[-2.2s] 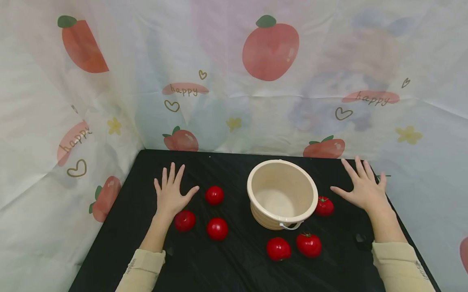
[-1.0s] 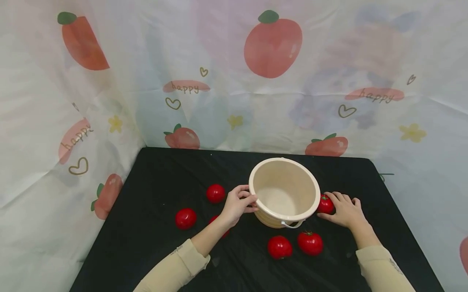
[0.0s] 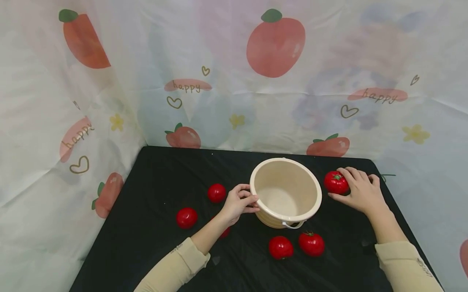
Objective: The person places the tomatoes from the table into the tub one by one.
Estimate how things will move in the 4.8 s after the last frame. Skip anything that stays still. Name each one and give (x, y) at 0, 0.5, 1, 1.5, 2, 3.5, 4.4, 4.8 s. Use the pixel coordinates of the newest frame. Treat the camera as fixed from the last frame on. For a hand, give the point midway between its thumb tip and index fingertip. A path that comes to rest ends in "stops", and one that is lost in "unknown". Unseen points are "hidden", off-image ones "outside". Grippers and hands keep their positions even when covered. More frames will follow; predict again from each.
red tomato: (336, 183) (307, 174) (276, 186) (266, 194) stops
right hand: (343, 183) (313, 175) (283, 185) (273, 193) (273, 197) (291, 182) (328, 219) (315, 240)

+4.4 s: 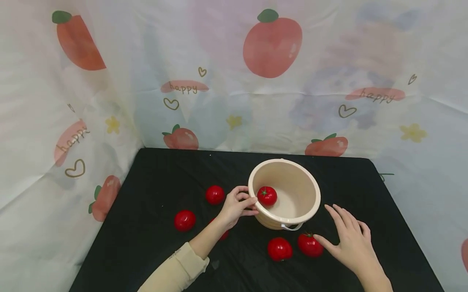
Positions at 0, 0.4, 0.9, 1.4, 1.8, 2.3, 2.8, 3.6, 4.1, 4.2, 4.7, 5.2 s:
red tomato: (310, 245) (310, 245) (310, 244) (315, 245) (338, 226) (313, 192) (287, 190) (284, 193) stops
right hand: (326, 220) (314, 240) (315, 246) (321, 245) (345, 227) (322, 193) (296, 189) (292, 192) (291, 194) (291, 194) (289, 192) (297, 181)

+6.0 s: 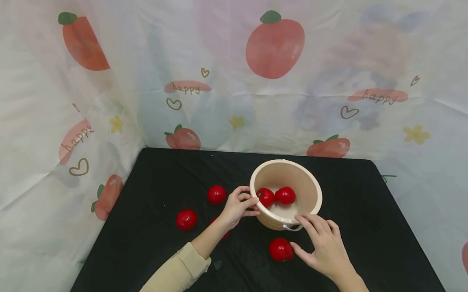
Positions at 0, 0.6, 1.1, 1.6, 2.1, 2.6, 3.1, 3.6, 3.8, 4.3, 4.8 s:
red tomato: (281, 249) (281, 249) (280, 249) (279, 247) (284, 251) (299, 250) (298, 206) (286, 194) (284, 198) (281, 208) (280, 210)
right hand: (302, 229) (291, 248) (289, 248) (288, 246) (292, 250) (308, 246) (308, 204) (297, 194) (292, 198) (288, 207) (288, 208)

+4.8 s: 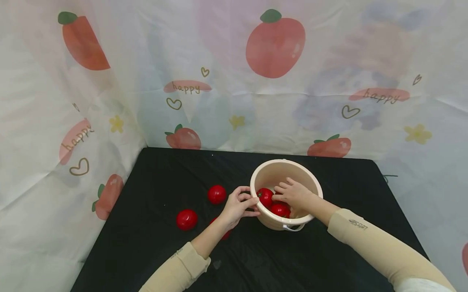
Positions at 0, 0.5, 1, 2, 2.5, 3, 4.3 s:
left hand: (264, 194) (264, 194) (264, 193) (264, 193) (262, 193) (225, 200) (197, 219)
right hand: (288, 208) (288, 205) (300, 175) (328, 190) stops

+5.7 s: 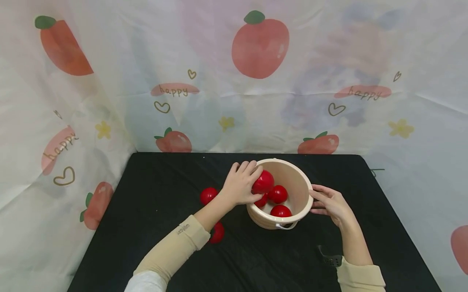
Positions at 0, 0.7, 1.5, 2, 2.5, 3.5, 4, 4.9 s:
red tomato: (263, 182) (293, 196) (291, 203) stops
red tomato: (216, 233) (216, 233) (216, 233) (216, 233) (216, 233) (216, 233) (214, 231) (223, 207)
left hand: (269, 180) (299, 194) (299, 201) (298, 196) (257, 190) (223, 232) (222, 230) (232, 205)

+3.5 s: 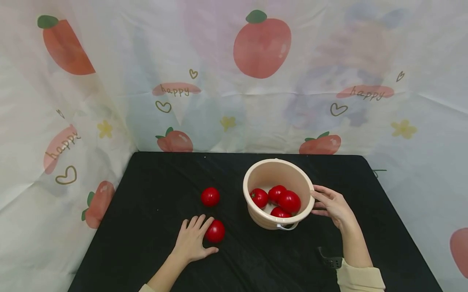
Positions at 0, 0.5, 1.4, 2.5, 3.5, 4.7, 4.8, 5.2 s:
red tomato: (214, 231) (214, 231) (224, 207) (271, 192) (272, 206) (265, 207) stops
left hand: (224, 232) (223, 230) (233, 205) (279, 191) (282, 203) (258, 173) (249, 171) (227, 179)

